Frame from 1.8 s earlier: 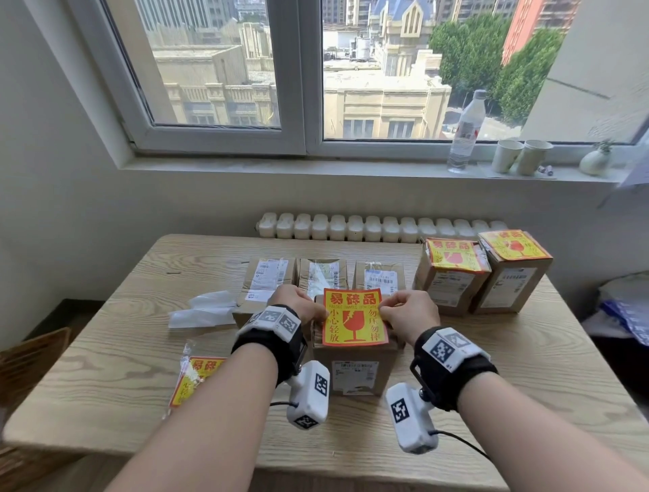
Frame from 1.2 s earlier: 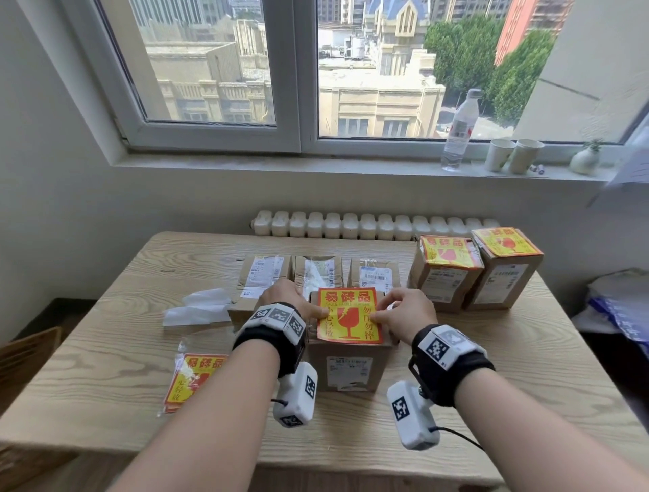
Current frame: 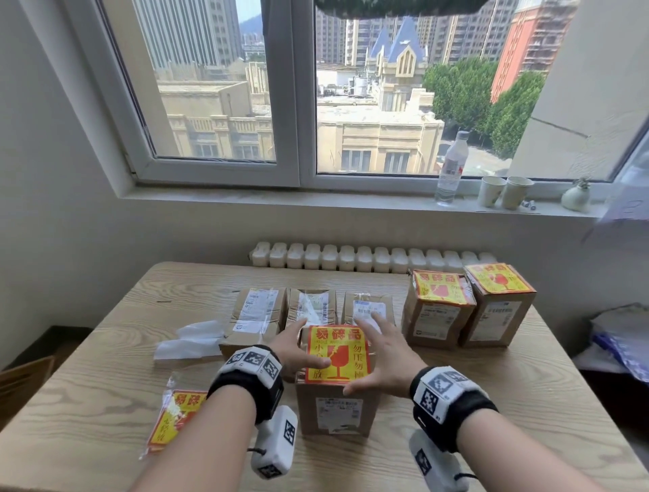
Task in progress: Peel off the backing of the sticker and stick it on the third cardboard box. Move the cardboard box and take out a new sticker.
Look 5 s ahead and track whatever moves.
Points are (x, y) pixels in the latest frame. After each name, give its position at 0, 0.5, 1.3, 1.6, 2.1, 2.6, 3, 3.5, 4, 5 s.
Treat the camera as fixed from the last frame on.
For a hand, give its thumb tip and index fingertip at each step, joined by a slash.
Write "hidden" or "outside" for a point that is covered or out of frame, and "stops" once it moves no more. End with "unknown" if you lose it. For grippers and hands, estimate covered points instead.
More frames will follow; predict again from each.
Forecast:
large cardboard box: (338, 394) (357, 399) (384, 221) (371, 229) (365, 269) (363, 280) (368, 277) (375, 297) stops
yellow fragile sticker: (337, 354) (352, 365) (396, 193) (375, 220) (367, 264) (361, 275) (367, 269) (375, 279) stops
taped cardboard box with white label: (368, 309) (368, 309) (368, 309) (368, 309) (368, 309) (368, 309) (368, 309) (368, 309) (368, 309) (364, 392)
left hand: (329, 366)/(306, 316) (341, 361)/(325, 333) (332, 280)/(339, 277) (366, 303)/(367, 283) (357, 323)/(366, 314) (344, 295)/(338, 261) (354, 262)/(342, 259) (362, 270)/(347, 279) (337, 321)/(337, 323) (353, 326)/(336, 363)
right hand: (343, 388)/(356, 315) (353, 407)/(343, 327) (384, 225)/(400, 172) (367, 245)/(377, 192) (361, 273)/(365, 236) (372, 280)/(373, 247) (375, 260)/(400, 241) (387, 271)/(402, 262) (399, 310)/(406, 326) (388, 329)/(396, 367)

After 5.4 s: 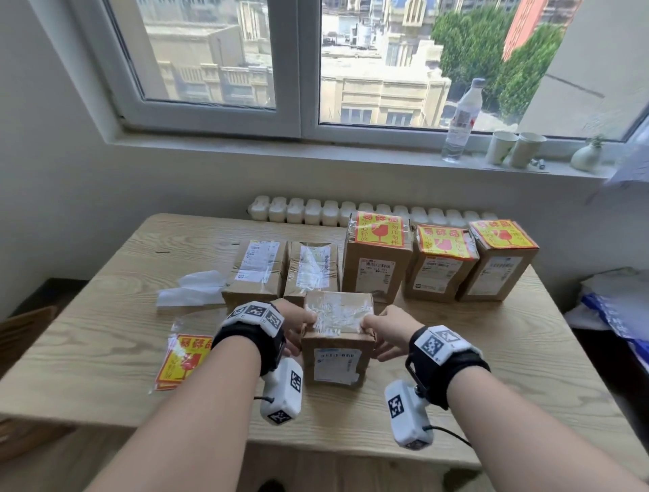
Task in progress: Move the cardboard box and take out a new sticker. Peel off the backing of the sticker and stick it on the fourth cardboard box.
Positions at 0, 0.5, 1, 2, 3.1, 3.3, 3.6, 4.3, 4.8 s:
taped cardboard box with white label: (338, 340) (319, 330) stops
clear bag of fragile stickers: (185, 359) (185, 359) (185, 359) (193, 370) (201, 371) (204, 363) (214, 361) stops
yellow fragile sticker: hidden hidden (179, 352) (171, 356) (190, 334) (190, 326) (198, 313) (256, 264) (273, 263)
left hand: (317, 319)/(308, 335) (262, 294)/(259, 309) (176, 312)/(173, 317) (170, 349)/(164, 344) (171, 333)/(163, 340) (171, 322)/(176, 327) (188, 295)/(193, 299) (237, 295)/(245, 291) (253, 292)/(251, 291)
right hand: (364, 326)/(368, 336) (319, 269)/(321, 264) (264, 315)/(256, 325) (220, 353)/(222, 349) (233, 329)/(244, 334) (240, 330)/(239, 332) (253, 304)/(241, 305) (313, 243)/(301, 241) (325, 238)/(313, 237)

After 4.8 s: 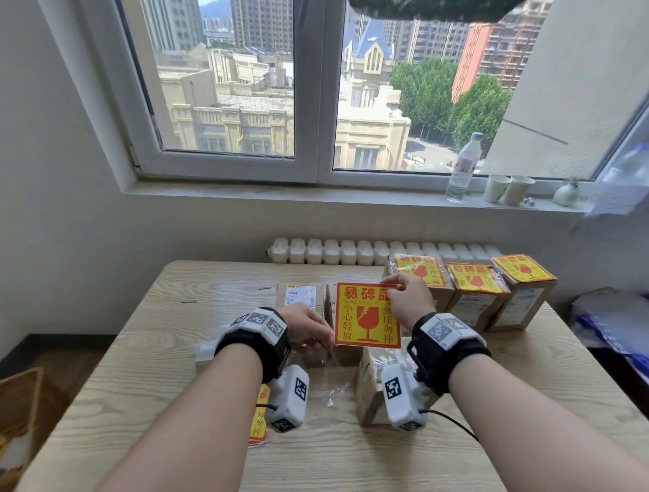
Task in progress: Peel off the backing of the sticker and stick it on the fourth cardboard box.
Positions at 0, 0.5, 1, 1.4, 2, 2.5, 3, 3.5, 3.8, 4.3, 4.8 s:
yellow fragile sticker: (367, 315) (372, 313) (356, 316) (346, 327) (349, 294) (336, 303) (288, 289) (264, 288) (275, 289) (293, 295) (288, 288)
white sticker backing sheet: hidden hidden hidden hidden hidden hidden (278, 294) (231, 314) (238, 320) (242, 340) (256, 332)
left hand: (331, 343)/(333, 343) (334, 335)/(335, 336) (344, 302)/(346, 300) (348, 303)/(350, 300) (332, 292)/(338, 292) (325, 292)/(330, 289) (259, 291)/(260, 295) (188, 316)/(191, 324) (195, 322)/(199, 331) (213, 331)/(216, 336) (233, 319)/(234, 327)
right hand: (389, 285)/(379, 285) (390, 286)/(385, 286) (352, 293)/(354, 293) (345, 299)/(349, 302) (353, 285)/(353, 296) (322, 289)/(333, 292) (307, 284)/(306, 294) (301, 288)/(298, 294) (310, 293)/(307, 295) (321, 299)/(316, 308) (316, 293)/(313, 302)

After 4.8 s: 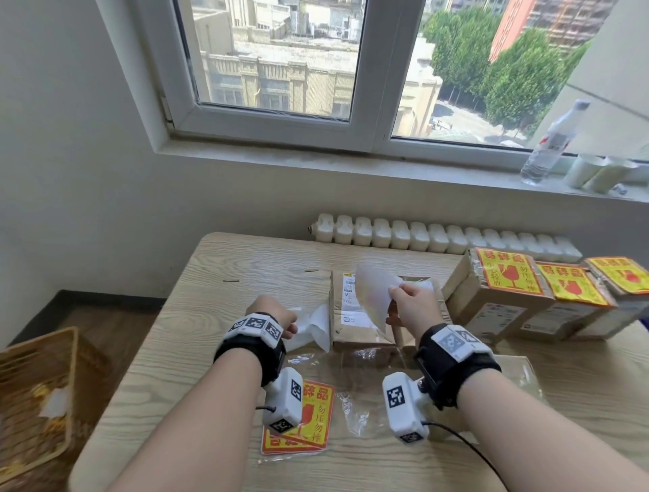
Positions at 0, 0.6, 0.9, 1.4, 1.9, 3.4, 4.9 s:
taped cardboard box with white label: (499, 391) (499, 391) (499, 391) (499, 391) (499, 391) (499, 391) (501, 417)
yellow fragile sticker: (376, 294) (389, 291) (432, 297) (503, 336) (508, 378) (505, 386) (501, 387)
white sticker backing sheet: (312, 326) (305, 326) (301, 326) (294, 327) stops
left hand: (294, 315)/(295, 324) (372, 277)/(378, 294) (399, 298)/(412, 291) (471, 342)/(473, 323) (480, 378)/(472, 359) (476, 386)/(468, 372) (493, 428)/(458, 346)
right hand: (391, 293)/(390, 305) (400, 300)/(398, 299) (447, 303)/(445, 302) (526, 337)/(524, 329) (528, 383)/(532, 373) (529, 391)/(534, 384) (528, 435)/(510, 351)

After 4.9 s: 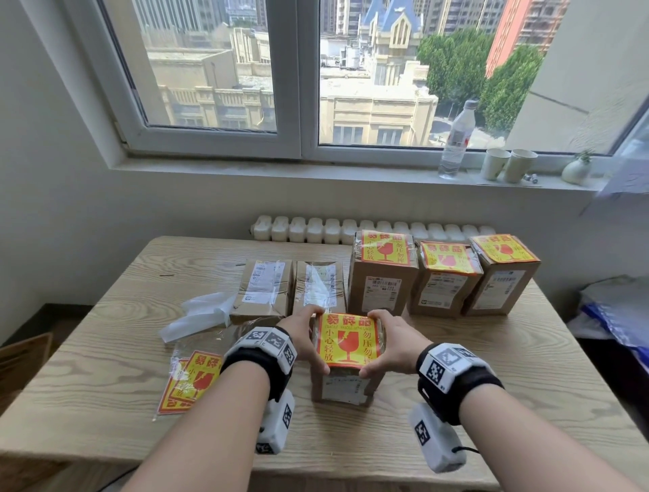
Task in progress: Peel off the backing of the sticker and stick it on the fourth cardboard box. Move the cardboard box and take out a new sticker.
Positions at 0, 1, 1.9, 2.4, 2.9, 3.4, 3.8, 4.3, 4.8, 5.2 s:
taped cardboard box with white label: (347, 365) (343, 346) (281, 238) (292, 244) (322, 259) (324, 269) (325, 275) (319, 277) stops
taped cardboard box with white label: (319, 287) (319, 287) (315, 292) (314, 302) (328, 345) (327, 346) (326, 346) (332, 365) (340, 370) (354, 369)
yellow fragile sticker: (348, 340) (346, 311) (272, 209) (286, 216) (319, 228) (324, 245) (324, 252) (320, 259) stops
left hand: (328, 371)/(322, 309) (335, 356)/(324, 280) (266, 243)/(251, 197) (279, 247)/(269, 202) (314, 260)/(303, 216) (312, 273)/(309, 232) (316, 285)/(311, 239) (292, 274)/(286, 270) (313, 313)/(303, 311) (344, 342)/(334, 289)
right hand: (358, 376)/(368, 312) (357, 346)/(364, 280) (305, 307)/(344, 296) (297, 328)/(353, 300) (351, 370)/(361, 324) (331, 357)/(352, 332) (328, 352)/(347, 334) (334, 369)/(353, 349) (357, 363)/(363, 341) (363, 358)/(361, 330)

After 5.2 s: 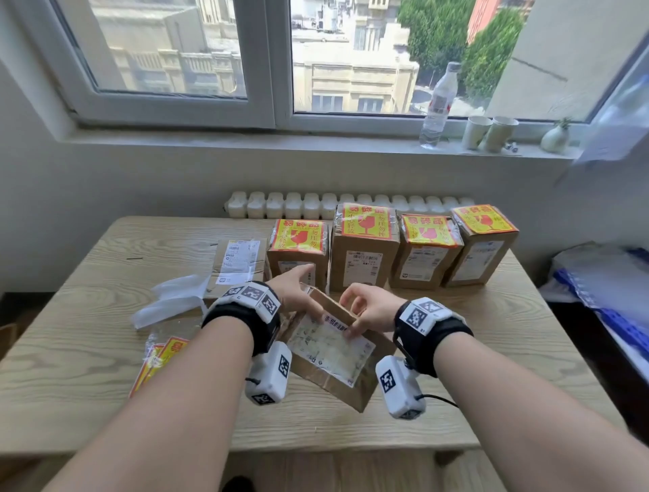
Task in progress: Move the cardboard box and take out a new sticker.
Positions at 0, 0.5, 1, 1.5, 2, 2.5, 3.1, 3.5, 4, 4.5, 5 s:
taped cardboard box with white label: (335, 347) (330, 323) (323, 328) (315, 321) stops
yellow fragile sticker: hidden hidden hidden hidden (179, 366) (179, 366) (171, 370) (170, 369) (187, 349) (195, 348) (210, 332)
left hand: (324, 321)/(313, 266) (314, 331)/(305, 271) (299, 346)/(300, 279) (238, 293)/(248, 275) (137, 317)/(149, 308) (159, 346)/(159, 333) (153, 358)/(161, 339) (154, 360)/(161, 340) (155, 359)/(162, 339) (155, 358)/(161, 341) (164, 303)/(174, 302)
right hand: (344, 336)/(342, 307) (356, 332)/(357, 294) (332, 321)/(348, 282) (286, 264)/(282, 268) (207, 303)/(204, 312) (242, 339)/(236, 340) (197, 363)/(204, 360) (203, 357)/(202, 358) (210, 343)/(213, 351) (226, 334)/(222, 344) (233, 313)/(226, 318)

